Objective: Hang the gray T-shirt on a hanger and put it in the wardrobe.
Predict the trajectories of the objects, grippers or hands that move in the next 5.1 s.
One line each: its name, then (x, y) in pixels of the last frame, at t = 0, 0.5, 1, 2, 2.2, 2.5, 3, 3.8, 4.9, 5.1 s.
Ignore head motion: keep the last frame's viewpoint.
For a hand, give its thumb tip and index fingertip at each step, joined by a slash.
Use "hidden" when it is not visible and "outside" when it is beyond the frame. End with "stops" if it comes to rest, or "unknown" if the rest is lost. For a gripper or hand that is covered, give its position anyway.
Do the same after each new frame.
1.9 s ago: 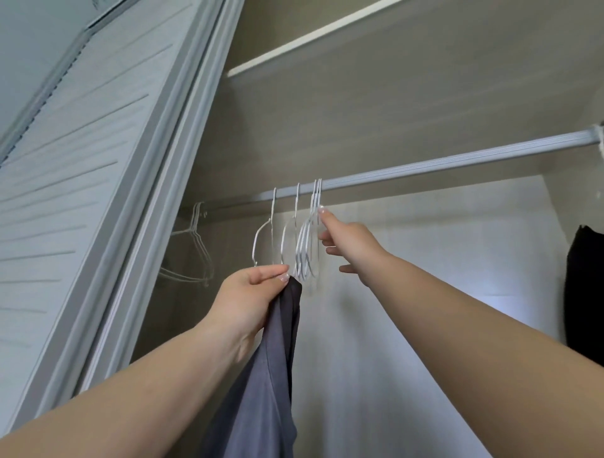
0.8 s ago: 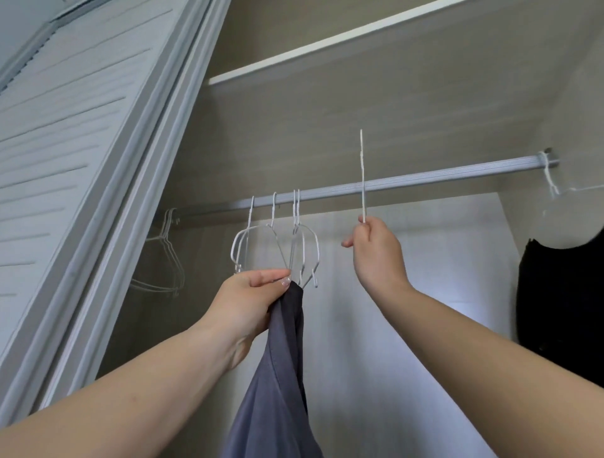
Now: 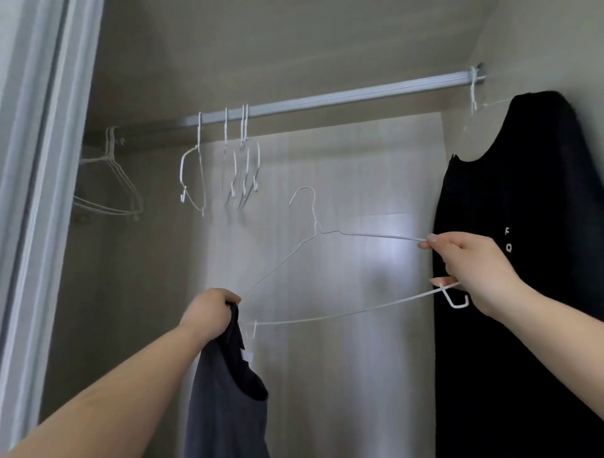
dark gray T-shirt: (225, 397) (214, 397) (233, 421) (257, 438) (270, 443) (299, 456) (301, 450) (331, 410) (429, 237) (451, 213)
white wire hanger: (340, 274) (301, 304) (292, 315) (228, 335) (246, 341) (290, 334) (282, 321) (312, 288) (397, 152) (423, 118)
left hand: (221, 305)/(240, 300) (260, 270)/(262, 289) (250, 265)/(257, 281) (205, 303)/(201, 317) (231, 311)/(223, 327) (288, 303)/(276, 317) (245, 324)/(223, 347) (263, 307)/(263, 319) (421, 178)/(402, 176) (462, 149)/(441, 146)
right hand: (429, 232)/(418, 244) (377, 257)/(368, 268) (374, 322)/(350, 328) (350, 405)/(362, 397) (354, 385)/(367, 378) (337, 388)/(347, 376) (376, 383)/(392, 376) (391, 316)/(385, 317) (432, 158)/(429, 168) (456, 123)/(453, 133)

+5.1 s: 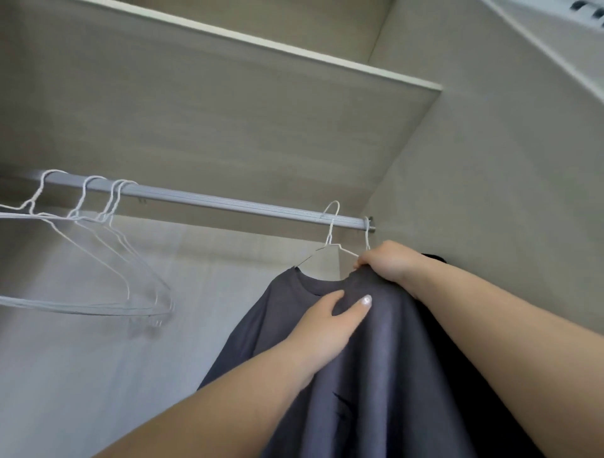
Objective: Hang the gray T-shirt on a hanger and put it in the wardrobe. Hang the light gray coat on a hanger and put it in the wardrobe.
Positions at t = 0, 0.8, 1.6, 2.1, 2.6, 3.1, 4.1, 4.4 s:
dark gray T-shirt: (354, 368) (378, 388) outside stops
white wire hanger: (330, 249) (357, 261) hidden hidden hidden hidden hidden hidden
left hand: (367, 293)/(344, 282) (402, 315)/(386, 307) outside unknown
right hand: (359, 262)/(357, 273) (374, 267)/(373, 277) outside unknown

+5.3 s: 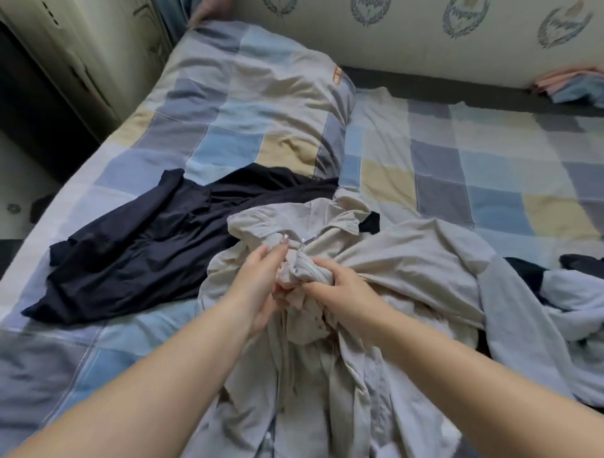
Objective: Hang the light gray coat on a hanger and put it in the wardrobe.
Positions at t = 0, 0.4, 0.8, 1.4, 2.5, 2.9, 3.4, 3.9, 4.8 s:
light gray zip coat: (340, 326) (382, 385) hidden hidden hidden hidden hidden hidden hidden
left hand: (291, 239)/(290, 246) (376, 269)/(350, 269) unknown
right hand: (301, 283)/(289, 261) outside/(336, 379) unknown

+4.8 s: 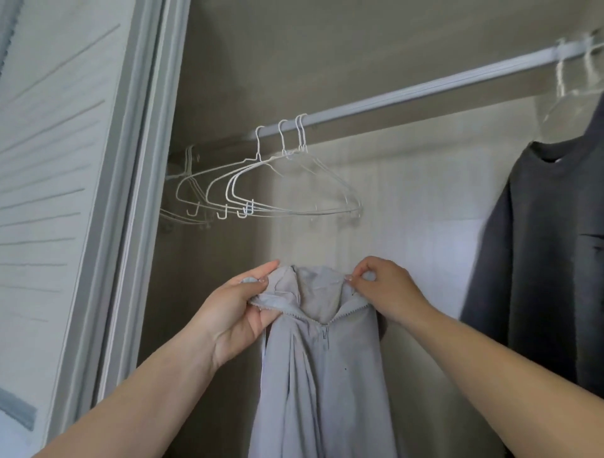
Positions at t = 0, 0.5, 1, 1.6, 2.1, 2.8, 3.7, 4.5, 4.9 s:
light gray zip coat: (321, 373) (282, 302) (248, 286) (259, 288) (280, 303) (317, 441) outside outside outside
white wire hanger: (297, 187) (297, 187) (297, 187) (310, 178) (376, 167) (381, 307) (360, 332) (323, 358) (326, 362)
left hand: (269, 283)/(282, 266) (254, 225)/(262, 208) (236, 224)/(246, 207) (244, 227)/(254, 210) (273, 224)/(280, 203) (306, 304)/(310, 299) (229, 341)/(241, 337) (297, 301)/(281, 323) (292, 302)/(298, 307)
right hand: (345, 274)/(351, 281) (308, 207)/(320, 198) (219, 185)/(241, 152) (257, 171)/(265, 158) (316, 162)/(328, 157) (466, 263)/(434, 257) (484, 309)/(461, 305) (413, 357)/(392, 344) outside/(304, 449)

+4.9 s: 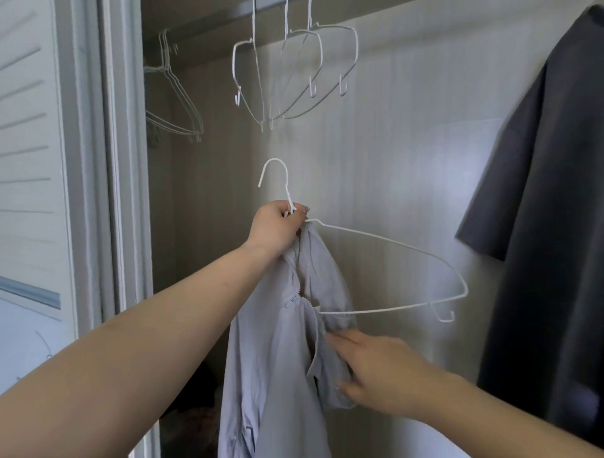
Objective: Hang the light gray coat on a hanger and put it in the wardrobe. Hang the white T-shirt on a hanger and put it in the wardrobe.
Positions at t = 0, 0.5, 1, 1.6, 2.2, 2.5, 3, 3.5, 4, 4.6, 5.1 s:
light gray zip coat: (283, 349) (277, 371) (316, 383) (353, 390) (372, 370) (429, 315) (578, 146) outside outside outside hidden
white wire hanger: (335, 264) (310, 274) (299, 280) (348, 255) (381, 218) (406, 169) outside outside outside outside hidden
left hand: (302, 206)/(308, 211) (281, 209)/(289, 213) (280, 253)/(281, 265) (328, 255)/(321, 255) (314, 225)/(293, 242) (363, 185)/(330, 176) (581, 32)/(550, 33) outside outside (472, 40)/(480, 45) outside
right hand: (333, 377)/(319, 332) (320, 417)/(333, 429) (402, 352)/(414, 349) (415, 297)/(399, 287) (440, 275)/(435, 226) (472, 183)/(447, 171) outside outside outside outside (50, 181)/outside

